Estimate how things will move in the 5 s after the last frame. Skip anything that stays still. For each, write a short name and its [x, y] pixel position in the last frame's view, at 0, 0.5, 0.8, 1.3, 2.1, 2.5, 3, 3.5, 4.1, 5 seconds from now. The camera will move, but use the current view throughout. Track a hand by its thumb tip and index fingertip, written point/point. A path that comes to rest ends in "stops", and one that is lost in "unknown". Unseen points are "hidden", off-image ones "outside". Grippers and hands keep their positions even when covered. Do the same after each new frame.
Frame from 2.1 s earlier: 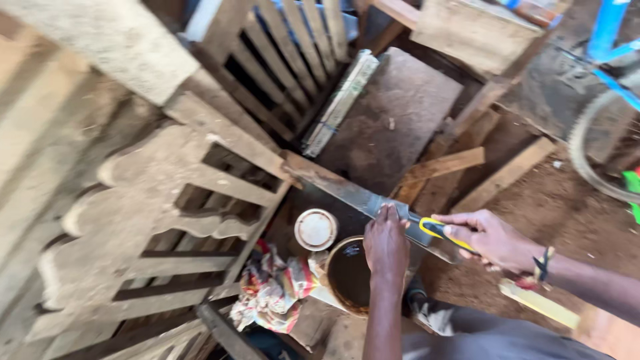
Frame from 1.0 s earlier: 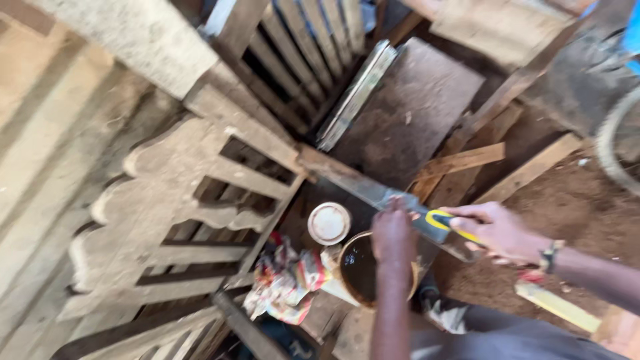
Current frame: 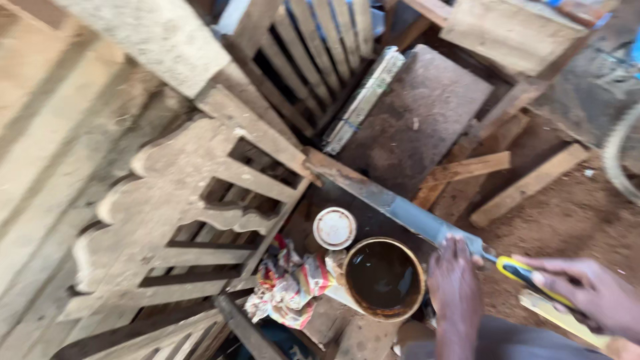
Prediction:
chisel with yellow and black handle: [505, 264] [488, 270] [436, 231] [455, 228] [442, 234] [459, 231] [483, 266] [494, 275] [511, 283] [420, 217]
left hand: [461, 265]/[455, 236] [447, 273]/[448, 260] [411, 235]/[401, 216] [428, 243]/[417, 218] [421, 236]/[413, 220] [427, 245]/[421, 225] [449, 268]/[437, 245] [458, 274]/[443, 249] [470, 273]/[455, 250] [393, 216]/[389, 213]
right hand: [526, 275]/[510, 257] [506, 278]/[488, 261] [457, 237]/[444, 227] [479, 243]/[466, 230] [471, 246]/[458, 233] [484, 247]/[469, 233] [499, 274]/[481, 258] [513, 287]/[496, 271] [523, 283]/[504, 267] [441, 223]/[430, 217]

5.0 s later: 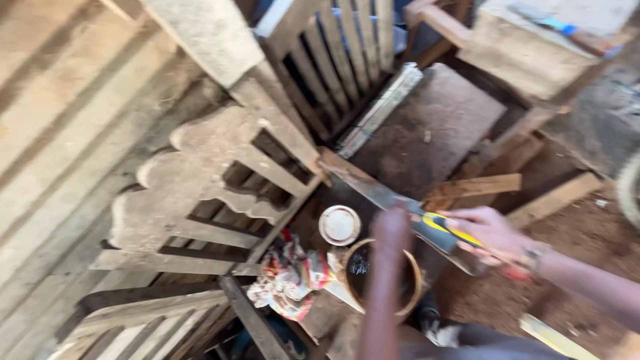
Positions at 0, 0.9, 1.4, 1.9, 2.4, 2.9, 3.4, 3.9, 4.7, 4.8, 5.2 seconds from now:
chisel with yellow and black handle: [431, 219] [534, 245] [544, 246] [535, 241] [531, 240] [533, 244] [545, 247] [550, 234] [484, 258] stops
blue-grey sharpening stone: [421, 224] [419, 215] [436, 234] [433, 228] [430, 227] [427, 228] hidden hidden [411, 217] stops
left hand: [406, 215]/[403, 212] [423, 222]/[400, 215] [440, 223]/[406, 231] [434, 217]/[404, 230] [434, 213]/[402, 225] [431, 212]/[403, 227] [441, 205]/[403, 194] [443, 199]/[404, 190] [469, 260]/[444, 230] [464, 258]/[441, 230] [456, 250]/[441, 228]
right hand: [451, 225]/[441, 220] [568, 261]/[551, 244] [576, 262]/[561, 246] [569, 258]/[553, 241] [564, 256]/[549, 241] [572, 267]/[552, 246] [583, 272]/[565, 250] [588, 257]/[570, 240] [517, 272]/[501, 260] [509, 268]/[495, 257] [508, 269]/[498, 259]

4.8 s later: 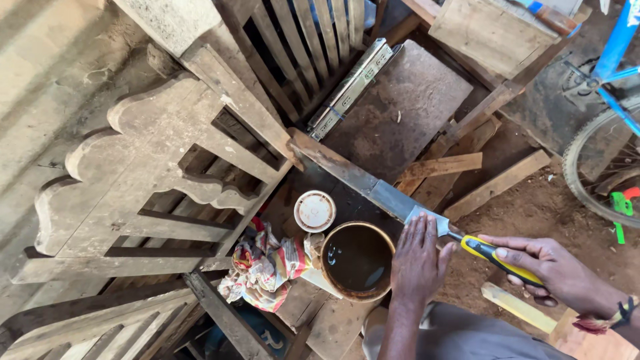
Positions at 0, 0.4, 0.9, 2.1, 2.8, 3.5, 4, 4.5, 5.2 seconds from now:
chisel with yellow and black handle: [469, 242] [470, 242] [428, 204] [436, 220] [432, 232] [472, 262] [452, 244] [435, 228] [448, 250]
left hand: [453, 243]/[428, 215] [444, 234]/[428, 212] [405, 206]/[402, 192] [414, 215]/[402, 199] [408, 233]/[397, 211] [443, 246]/[427, 224] [441, 249]/[430, 225] [412, 229]/[401, 209] [420, 251]/[416, 233]
right hand: [499, 251]/[483, 240] [498, 252]/[485, 242] [456, 213]/[444, 206] [463, 229]/[452, 222] [462, 245]/[448, 234] [480, 262]/[464, 248] [486, 260]/[467, 243] [466, 241]/[453, 232] [477, 262]/[461, 249]

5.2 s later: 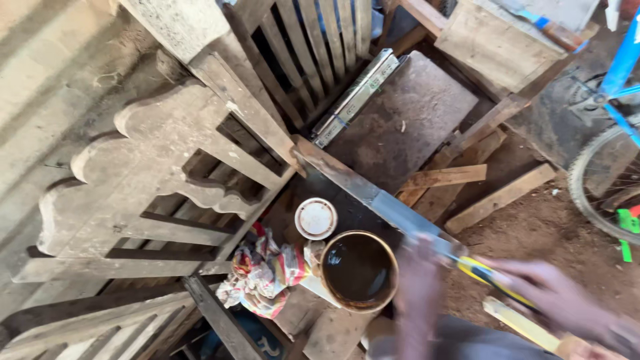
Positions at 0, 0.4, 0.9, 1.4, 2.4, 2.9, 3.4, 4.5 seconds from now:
chisel with yellow and black handle: [466, 264] [434, 228] [461, 236] [498, 260] [478, 270] [457, 246] [450, 224] [455, 223]
left hand: [437, 264]/[433, 245] [412, 221]/[401, 206] [434, 242]/[435, 231] [466, 255]/[450, 230] [445, 267]/[433, 243] [434, 245]/[422, 225] [428, 223]/[421, 205] [427, 223]/[420, 205]
right hand: [497, 278]/[480, 264] [461, 235]/[451, 228] [486, 249]/[472, 238] [520, 272]/[500, 255] [501, 280]/[484, 263] [484, 256]/[472, 245] [482, 234]/[469, 227] [482, 232]/[471, 224]

